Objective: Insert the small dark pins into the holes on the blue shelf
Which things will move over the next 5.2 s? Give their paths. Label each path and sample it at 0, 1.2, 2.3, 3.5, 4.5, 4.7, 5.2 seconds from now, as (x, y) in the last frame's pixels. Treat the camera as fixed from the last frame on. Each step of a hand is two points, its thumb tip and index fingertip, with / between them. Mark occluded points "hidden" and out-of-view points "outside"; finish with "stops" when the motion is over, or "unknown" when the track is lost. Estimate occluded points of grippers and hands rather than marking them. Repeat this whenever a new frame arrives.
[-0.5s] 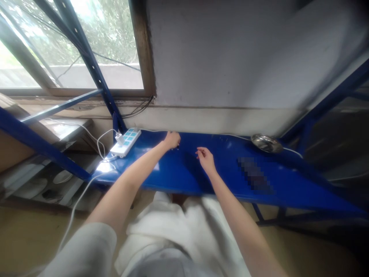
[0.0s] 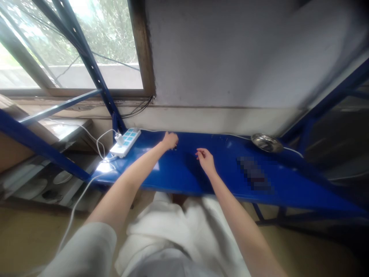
small dark pin: (176, 144) (177, 145) (176, 146) (176, 146) (179, 146) (183, 149) (181, 145)
left hand: (175, 145)/(176, 146) (181, 140)/(183, 136) (170, 155)/(173, 158) (170, 155)/(172, 158) (171, 150)/(171, 149) (180, 148)/(176, 139) (181, 146)/(181, 142)
right hand: (198, 152)/(197, 151) (200, 153)/(199, 152) (203, 157)/(204, 153) (186, 152)/(186, 148) (177, 150)/(177, 150) (183, 152)/(183, 153) (200, 142)/(198, 135)

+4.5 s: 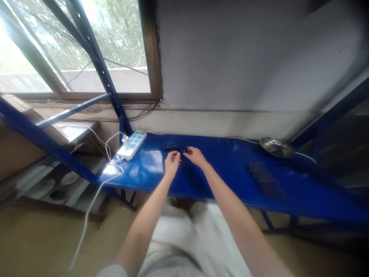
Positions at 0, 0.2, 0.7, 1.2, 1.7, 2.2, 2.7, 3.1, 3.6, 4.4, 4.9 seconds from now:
small dark pin: (186, 149) (190, 153) (190, 149) (195, 155) (197, 155) (198, 157) (194, 157) (189, 156) (192, 156) (208, 148) (205, 144)
translucent pin cap: hidden hidden (201, 150) hidden hidden hidden (208, 161) (209, 150) (197, 154) hidden hidden
left hand: (179, 154)/(179, 152) (188, 152)/(184, 142) (190, 149)/(190, 145) (197, 156)/(199, 151) (197, 154)/(199, 152) (194, 151)/(195, 158) (191, 149)/(191, 165) (192, 150)/(190, 155) (190, 150)/(192, 152) (184, 157)/(186, 158) (185, 162)/(187, 163)
right hand: (185, 154)/(184, 153) (191, 155)/(191, 157) (209, 146)/(207, 139) (209, 147)/(208, 161) (210, 147)/(209, 160) (207, 148)/(207, 162) (205, 149)/(205, 163) (213, 148)/(206, 153) (193, 158)/(192, 158) (203, 147)/(204, 151) (204, 146)/(204, 147)

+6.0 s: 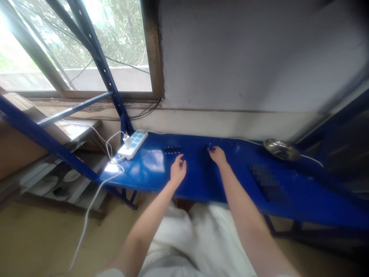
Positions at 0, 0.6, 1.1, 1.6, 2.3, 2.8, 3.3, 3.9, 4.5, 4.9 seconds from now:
small dark pin: (179, 149) (178, 149) (189, 147) (190, 145) (193, 147) (189, 146) (182, 144) (191, 150) (193, 154) (208, 149)
left hand: (185, 161)/(183, 154) (184, 153)/(179, 144) (187, 146)/(189, 145) (191, 147)/(191, 145) (190, 143)/(189, 154) (189, 141)/(184, 151) (187, 140)/(184, 147) (193, 150)/(190, 151) (195, 155)/(192, 156) (185, 161)/(186, 162)
right hand: (210, 152)/(211, 148) (203, 162)/(199, 158) (204, 151)/(201, 155) (201, 141)/(200, 153) (201, 142)/(201, 153) (199, 145)/(199, 151) (200, 152)/(198, 151) (194, 152)/(193, 153) (193, 157)/(191, 158) (206, 152)/(207, 152)

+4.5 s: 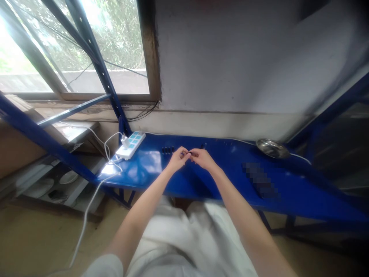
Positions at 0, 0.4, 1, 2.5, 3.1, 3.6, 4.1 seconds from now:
small dark pin: (189, 153) (203, 149) stops
small dark pin: (172, 149) (172, 149) (172, 149) (172, 149) (172, 148) (187, 145) (186, 148)
left hand: (191, 154)/(188, 155) (182, 160)/(183, 161) (182, 163)/(184, 165) (179, 155)/(171, 143) (174, 154)/(173, 146) (186, 140)/(186, 147) (183, 142)/(184, 149)
right hand: (189, 156)/(188, 157) (202, 151)/(203, 152) (201, 151)/(202, 151) (202, 157)/(201, 153) (200, 159)/(198, 156) (201, 148)/(196, 157) (191, 141)/(192, 153)

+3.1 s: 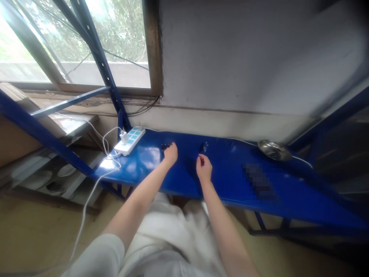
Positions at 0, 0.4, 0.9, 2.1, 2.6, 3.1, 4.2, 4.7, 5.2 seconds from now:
small dark pin: (171, 145) (187, 143) (186, 146) (186, 147) (204, 151) (202, 151) (203, 153) (202, 150) (202, 150)
small dark pin: (168, 146) (168, 146) (168, 146) (168, 146) (168, 146) (168, 146) (168, 146) (168, 145) (179, 141)
translucent pin cap: hidden (194, 144) hidden (189, 146) hidden hidden (207, 151) stops
left hand: (173, 151)/(173, 143) (186, 138)/(186, 145) (183, 140)/(184, 147) (187, 143)/(186, 147) (178, 156)/(180, 156) (178, 159)/(179, 159) (178, 159)/(176, 149) (173, 150)/(166, 141) (177, 140)/(180, 138)
right hand: (199, 158)/(198, 155) (201, 147)/(195, 156) (191, 139)/(192, 152) (185, 150)/(187, 153) (202, 153)/(204, 155) (201, 152)/(201, 154) (203, 155)/(206, 153) (202, 155)/(201, 157) (199, 150)/(198, 152)

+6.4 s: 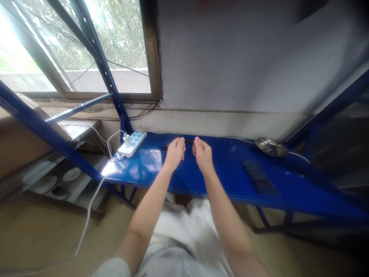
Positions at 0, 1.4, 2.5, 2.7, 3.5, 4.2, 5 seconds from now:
small dark pin: (188, 142) (195, 147) (201, 154) (202, 153) (202, 153) hidden hidden
small dark pin: (167, 148) (167, 148) (167, 148) (167, 148) (166, 147) (184, 142) (176, 142)
translucent pin cap: hidden (210, 146) (207, 154) (207, 154) (206, 153) hidden hidden
left hand: (185, 138)/(183, 148) (199, 149)/(197, 148) (202, 155)/(200, 155) (192, 151)/(189, 145) (168, 151)/(169, 146) (184, 139)/(185, 138) (181, 139)/(179, 139)
right hand: (197, 138)/(196, 151) (207, 148)/(208, 148) (206, 158)/(207, 157) (208, 158)/(209, 157) (186, 157)/(184, 159) (193, 136)/(192, 148) (188, 142)/(188, 142)

